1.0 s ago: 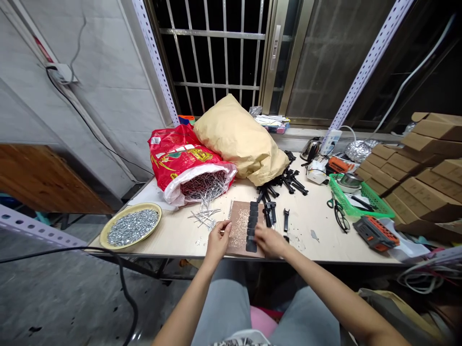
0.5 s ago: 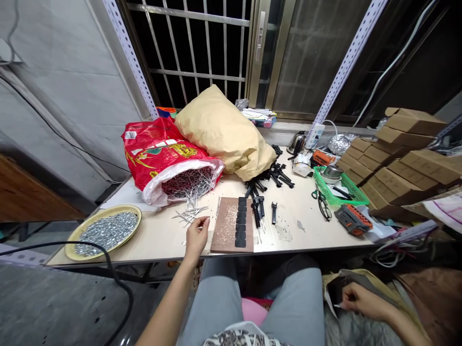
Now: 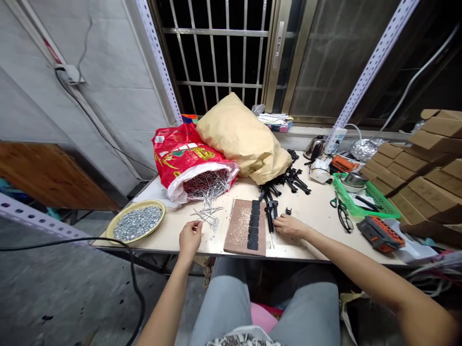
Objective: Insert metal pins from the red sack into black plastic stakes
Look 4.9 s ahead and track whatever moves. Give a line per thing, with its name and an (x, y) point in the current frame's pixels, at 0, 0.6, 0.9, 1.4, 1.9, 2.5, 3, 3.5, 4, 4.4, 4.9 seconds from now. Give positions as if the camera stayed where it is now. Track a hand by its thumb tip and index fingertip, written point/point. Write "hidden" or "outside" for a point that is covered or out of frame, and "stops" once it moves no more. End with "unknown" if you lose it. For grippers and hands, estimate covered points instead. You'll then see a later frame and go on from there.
black plastic stake with metal pin: (271, 222) (271, 224) (272, 229) (276, 230) (281, 232) (283, 234) (283, 236) (287, 238) (290, 232) (266, 231) (289, 235)
left hand: (203, 223)/(204, 223) (219, 222)/(218, 224) (231, 217)/(225, 213) (234, 219)/(226, 212) (243, 226)/(238, 213) (236, 224)/(235, 219) (248, 228)/(248, 228) (248, 226)/(249, 229) (237, 222)/(240, 223) (247, 228)/(248, 222) (249, 229)/(250, 227)
right hand: (278, 227)/(278, 231) (269, 222)/(260, 223) (242, 222)/(243, 226) (244, 222)/(246, 226) (252, 223)/(255, 227) (256, 228)/(259, 232) (255, 232)/(257, 237) (258, 233)/(257, 236) (262, 225)/(264, 230) (256, 228)/(257, 232) (258, 232)/(257, 233)

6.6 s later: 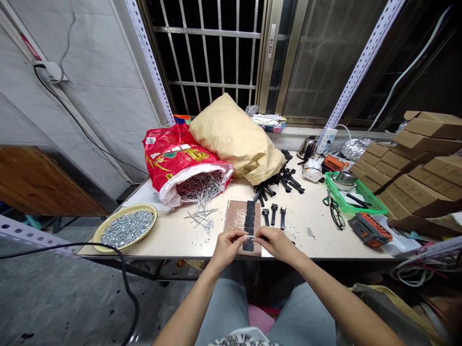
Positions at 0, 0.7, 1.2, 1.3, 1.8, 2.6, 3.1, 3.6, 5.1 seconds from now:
black plastic stake with metal pin: (256, 237) (256, 238) (290, 233) (286, 230) (281, 237) (279, 246) (263, 243) hidden hidden
black plastic stake with metal pin: (266, 216) (266, 216) (266, 216) (266, 216) (266, 216) (266, 216) (266, 216) (266, 216) (259, 231)
left hand: (247, 238)/(248, 236) (247, 238)/(248, 235) (243, 231)/(242, 223) (240, 228)/(239, 222) (230, 225)/(231, 225) (233, 228)/(235, 229) (255, 241)/(256, 241) (280, 257)/(280, 262) (215, 226)/(213, 227)
right hand: (255, 240)/(255, 242) (256, 239)/(255, 241) (260, 224)/(260, 227) (260, 223)/(260, 227) (255, 233)/(254, 237) (251, 242)/(250, 245) (261, 244)/(260, 248) (279, 262)/(281, 272) (252, 225)/(245, 225)

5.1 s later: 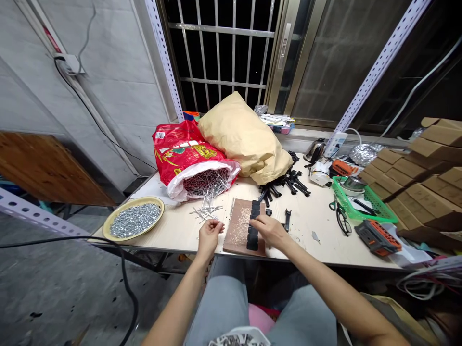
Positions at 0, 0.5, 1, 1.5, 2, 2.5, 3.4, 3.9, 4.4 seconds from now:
black plastic stake with metal pin: (267, 231) (277, 235) (279, 239) (283, 242) (283, 243) (319, 282) hidden hidden hidden
black plastic stake with metal pin: (269, 212) (269, 212) (269, 212) (269, 212) (269, 212) (269, 212) (270, 216) (283, 213) (260, 236)
left hand: (221, 223)/(219, 223) (232, 223)/(225, 214) (236, 228)/(225, 212) (236, 227)/(230, 214) (231, 226)/(228, 217) (211, 223)/(209, 219) (209, 231)/(211, 232) (211, 228)/(213, 230) (223, 221)/(221, 220)
right hand: (258, 225)/(251, 224) (244, 228)/(246, 232) (246, 232)/(248, 236) (257, 234)/(259, 236) (254, 239)/(257, 242) (313, 284)/(321, 292) (270, 235)/(271, 236) (272, 221)/(266, 222) (247, 230)/(246, 231)

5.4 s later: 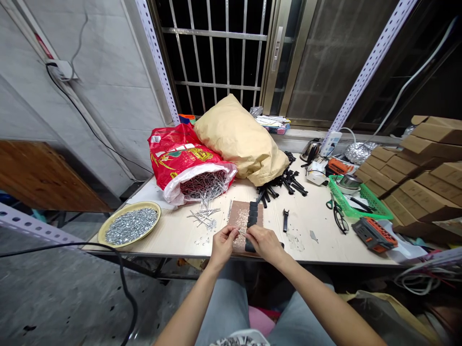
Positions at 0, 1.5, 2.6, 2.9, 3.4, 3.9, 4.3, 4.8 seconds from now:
bunch of black plastic stakes: hidden hidden hidden hidden hidden (272, 188) (269, 191) (282, 205)
left hand: (238, 230)/(239, 230) (231, 219)/(232, 218) unknown
right hand: (246, 235)/(248, 239) (278, 247)/(280, 253) unknown

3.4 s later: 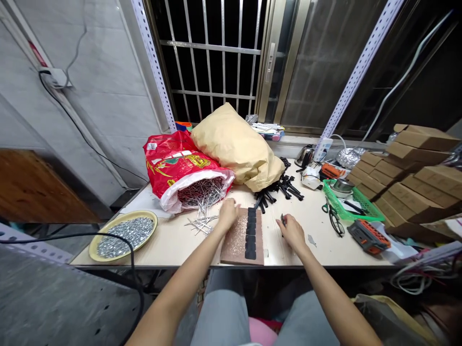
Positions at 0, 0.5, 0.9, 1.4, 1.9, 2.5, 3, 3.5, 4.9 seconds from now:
bunch of black plastic stakes: hidden (270, 193) (268, 197) (281, 210) (282, 206) (275, 203) (312, 215) (281, 186) (259, 222)
left hand: (239, 205)/(236, 204) (261, 200)/(263, 196) (264, 192)/(263, 197) (282, 208)/(283, 213) (277, 198)/(278, 196) (265, 198)/(266, 197) (272, 196)/(270, 194) (271, 195)/(273, 193) (262, 228)/(263, 230)
right hand: (277, 221)/(281, 222) (281, 200)/(281, 199) (272, 207)/(274, 205) (283, 218)/(282, 209) (393, 326)/(402, 321) (285, 210)/(282, 206) (310, 218)/(311, 220) (291, 196)/(291, 192) (271, 224)/(269, 218)

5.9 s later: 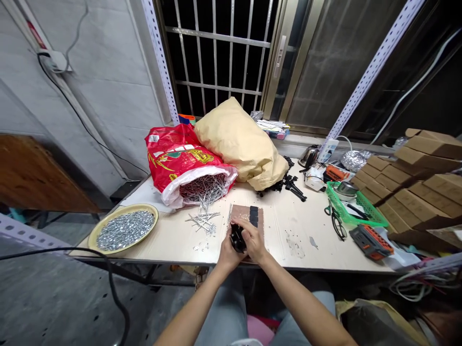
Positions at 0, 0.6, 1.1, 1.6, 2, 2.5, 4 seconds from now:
bunch of black plastic stakes: (238, 237) (196, 239) (197, 240) (201, 237) (213, 242) (212, 244) (193, 242)
thin metal pin: hidden (211, 214) (216, 209) (218, 239) (231, 211) (210, 225) hidden
left hand: (247, 246)/(235, 223) (208, 244)/(205, 241) (210, 242)/(207, 230) (212, 248)/(218, 238) (220, 253)/(218, 240) (215, 254)/(214, 239) (198, 253)/(190, 238)
right hand: (243, 233)/(232, 223) (216, 215)/(215, 215) (224, 198)/(225, 203) (220, 222)/(215, 222) (229, 210)/(231, 206) (218, 225)/(214, 226) (218, 212)/(214, 212)

